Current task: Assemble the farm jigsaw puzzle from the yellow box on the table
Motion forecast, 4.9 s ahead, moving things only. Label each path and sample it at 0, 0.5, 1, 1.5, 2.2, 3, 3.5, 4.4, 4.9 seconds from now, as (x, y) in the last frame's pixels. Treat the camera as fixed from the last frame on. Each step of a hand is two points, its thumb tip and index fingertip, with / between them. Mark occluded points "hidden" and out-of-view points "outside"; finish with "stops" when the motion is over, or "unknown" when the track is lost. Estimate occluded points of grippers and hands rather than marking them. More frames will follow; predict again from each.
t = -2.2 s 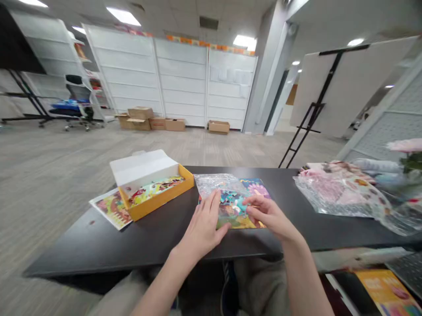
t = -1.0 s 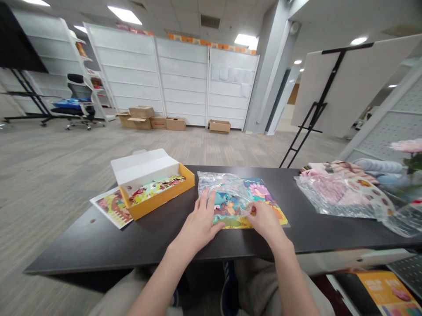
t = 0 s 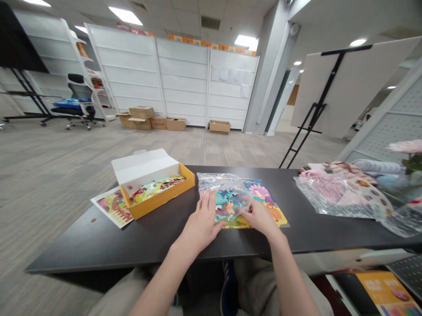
clear plastic bag of puzzle pieces: (224, 193) (224, 193) (221, 191) (223, 191) (221, 184) stops
left hand: (220, 221)/(217, 191) (218, 218)/(211, 190) (218, 213)/(213, 187) (220, 223)/(225, 198) (215, 195)/(214, 181) (218, 219)/(219, 210) (223, 218)/(221, 206) (209, 207)/(210, 198) (212, 205)/(216, 187)
right hand: (240, 209)/(239, 202) (244, 204)/(244, 203) (243, 210)/(242, 211) (257, 196)/(254, 198) (233, 214)/(229, 209) (235, 214)/(229, 207) (234, 216)/(227, 202) (233, 212)/(233, 211) (230, 207)/(231, 188)

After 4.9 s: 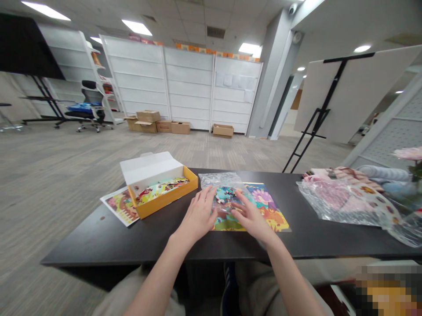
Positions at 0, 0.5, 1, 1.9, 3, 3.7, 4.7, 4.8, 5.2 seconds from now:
left hand: (215, 207)/(218, 189) (206, 218)/(208, 213) (209, 218)/(208, 208) (208, 215)/(210, 206) (208, 216)/(210, 209) (206, 220)/(209, 203) (220, 222)/(219, 213) stops
right hand: (231, 209)/(233, 191) (226, 219)/(221, 218) (223, 223)/(220, 213) (219, 220)/(213, 207) (211, 220)/(211, 208) (214, 221)/(214, 208) (226, 220)/(223, 210) (225, 220)/(223, 209) (224, 213)/(225, 208)

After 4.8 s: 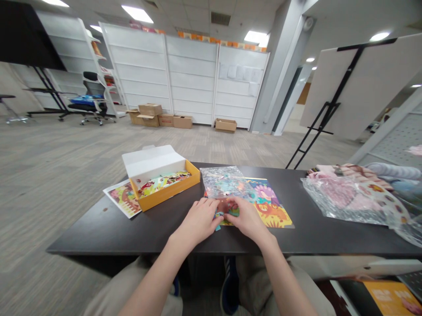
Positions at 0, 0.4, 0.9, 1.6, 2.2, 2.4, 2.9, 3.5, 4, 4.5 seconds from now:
brown and teal puzzle pieces: (225, 212) (222, 211) (221, 211) (211, 220) (238, 204) (237, 203) (225, 193) hidden hidden hidden
purple and navy puzzle pieces: (266, 190) (266, 190) (266, 190) (266, 190) (266, 190) (266, 190) (266, 190) (269, 193) (274, 197) (275, 197)
left hand: (222, 217)/(221, 206) (221, 217)/(221, 206) (221, 217)/(220, 203) (207, 231)/(210, 218) (227, 218)/(225, 202) (228, 208)/(223, 198) (222, 208)/(223, 183) (222, 214)/(219, 200) (224, 221)/(218, 206) (219, 215)/(215, 203)
right hand: (227, 215)/(225, 204) (226, 208)/(227, 204) (225, 210)/(228, 205) (219, 221)/(216, 215) (244, 201)/(245, 202) (244, 201)/(244, 201) (218, 194)/(217, 183) (271, 199)/(275, 202) (272, 204)/(280, 201) (277, 202)/(281, 200)

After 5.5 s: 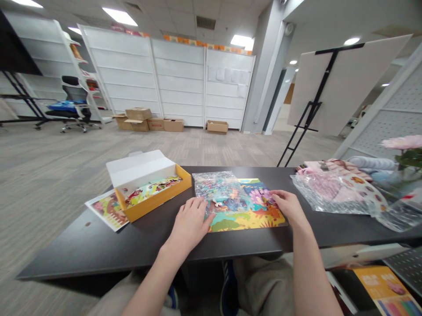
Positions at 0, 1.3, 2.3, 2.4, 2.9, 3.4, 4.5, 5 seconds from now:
purple and navy puzzle pieces: (266, 195) (228, 200) (229, 200) (226, 203) (224, 199) (239, 188) hidden hidden
left hand: (211, 213)/(208, 205) (214, 194)/(209, 190) (214, 198)/(213, 190) (222, 204)/(219, 195) (222, 198)/(216, 195) (219, 209)/(217, 214) (215, 220)/(217, 210) (216, 219)/(217, 209)
right hand: (271, 196)/(268, 195) (236, 206)/(236, 208) (236, 198)/(238, 194) (235, 197)/(237, 197) (227, 197)/(230, 196) (243, 190)/(242, 189) (264, 200)/(264, 202) (258, 200)/(261, 197)

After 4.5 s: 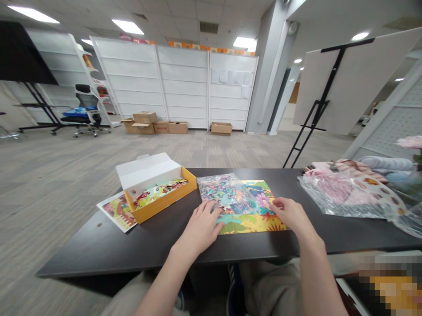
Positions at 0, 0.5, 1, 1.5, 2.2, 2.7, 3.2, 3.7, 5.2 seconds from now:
pink and teal puzzle pieces: (263, 203) (262, 201) (267, 203) (236, 210) hidden hidden hidden hidden hidden
pink puzzle piece: hidden hidden hidden hidden (263, 199) (264, 199) (247, 206) (237, 210) hidden
left hand: (221, 223)/(223, 212) (222, 221)/(223, 211) (222, 222)/(223, 211) (237, 214)/(235, 203) (231, 216)/(232, 208) (233, 217)/(234, 208) (238, 216)/(234, 204) (236, 212)/(231, 202) (242, 214)/(238, 203)
right hand: (271, 202)/(271, 204) (265, 202)/(267, 199) (269, 197)/(270, 196) (241, 206)/(242, 204) (260, 198)/(268, 195) (266, 195)/(268, 193) (251, 202)/(254, 202) (264, 188)/(264, 192) (264, 190)/(267, 187)

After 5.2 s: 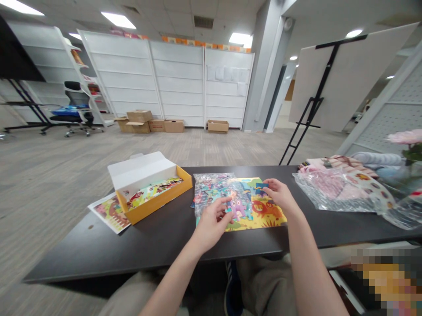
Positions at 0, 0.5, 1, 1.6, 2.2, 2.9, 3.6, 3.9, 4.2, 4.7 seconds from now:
clear plastic bag of puzzle pieces: (216, 190) (216, 190) (216, 190) (218, 190) (219, 193) (221, 192) (273, 191) (273, 190) (276, 192) (280, 194)
dark blue assembled puzzle section: hidden hidden hidden hidden hidden hidden (220, 199) (215, 210) (215, 211) (219, 210)
blue puzzle pieces: (261, 189) (233, 205) (227, 202) (220, 205) hidden hidden hidden hidden hidden hidden
left hand: (237, 213)/(233, 201) (234, 212)/(230, 200) (222, 207)/(220, 191) (207, 206)/(212, 189) (217, 218)/(218, 197) (208, 212)/(218, 193) (228, 229)/(224, 210) (223, 233)/(217, 221) (223, 232)/(217, 220) (221, 207)/(218, 193)
right hand: (259, 187)/(263, 185) (233, 199)/(239, 201) (233, 201)/(233, 199) (228, 207)/(224, 205) (234, 199)/(231, 197) (239, 197)/(237, 193) (297, 183)/(297, 181) (292, 189)/(292, 184) (275, 182)/(271, 176) (228, 201)/(230, 194)

